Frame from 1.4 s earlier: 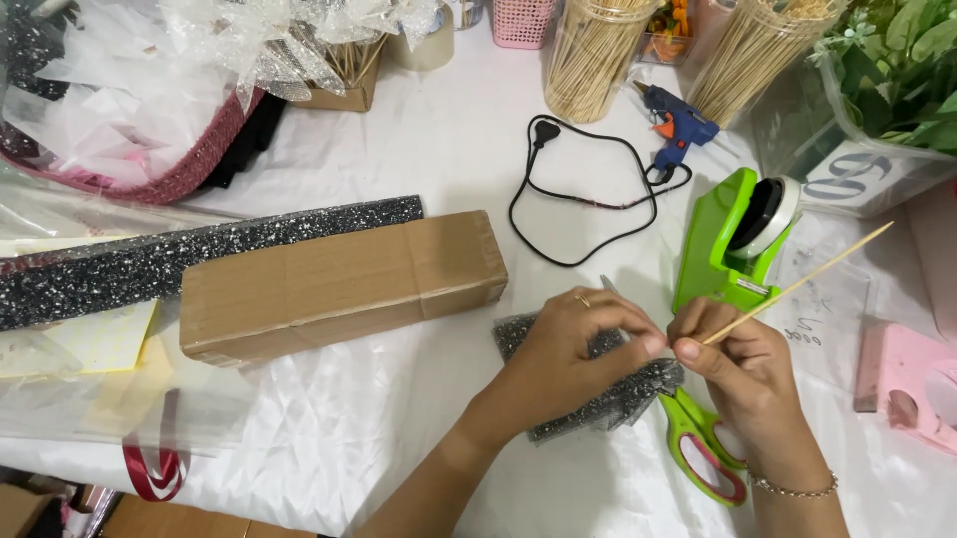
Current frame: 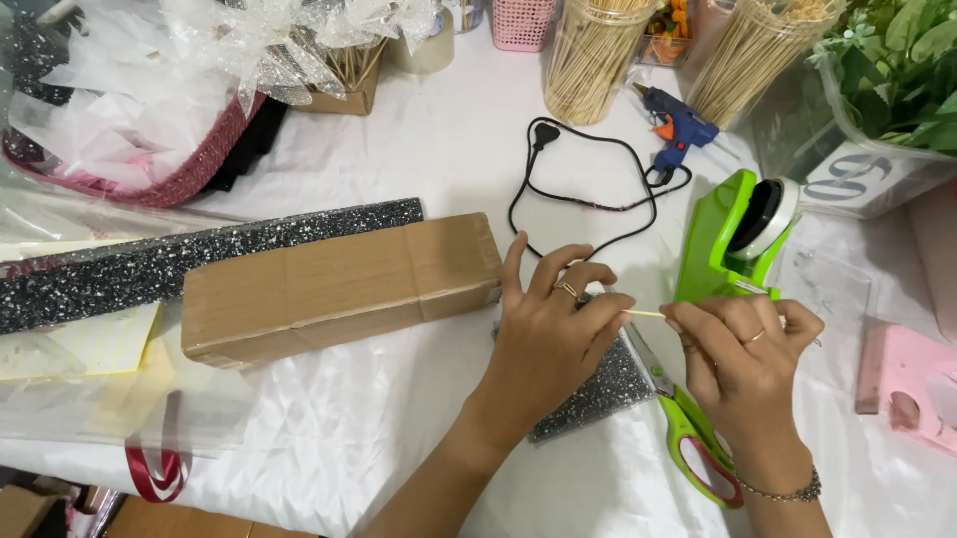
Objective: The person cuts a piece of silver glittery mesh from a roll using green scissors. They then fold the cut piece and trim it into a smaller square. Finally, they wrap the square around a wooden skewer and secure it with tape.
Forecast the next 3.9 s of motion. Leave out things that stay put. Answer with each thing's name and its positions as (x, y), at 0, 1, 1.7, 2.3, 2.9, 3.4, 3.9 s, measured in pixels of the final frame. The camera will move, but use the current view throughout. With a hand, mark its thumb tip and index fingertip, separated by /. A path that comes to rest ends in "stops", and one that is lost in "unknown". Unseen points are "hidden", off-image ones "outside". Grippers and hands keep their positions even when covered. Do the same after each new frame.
wooden skewer with mesh tuft: (646, 314) (669, 284) (509, 258) (484, 267) stops
silver glittery mesh square: (598, 386) (598, 386) (598, 386) (598, 386) (561, 443) (614, 264) (568, 270)
left hand: (626, 304)/(624, 308) (586, 290)/(584, 284) (379, 240)/(369, 213) (405, 232)/(412, 216) (600, 335)/(579, 353) (583, 253)/(599, 247) (563, 260)/(577, 244)
right hand: (695, 307)/(671, 314) (719, 300)/(709, 297) (573, 263)/(558, 254) (590, 360)/(588, 362) (687, 459)/(691, 463) (708, 255)/(724, 240) (662, 295)/(627, 278)

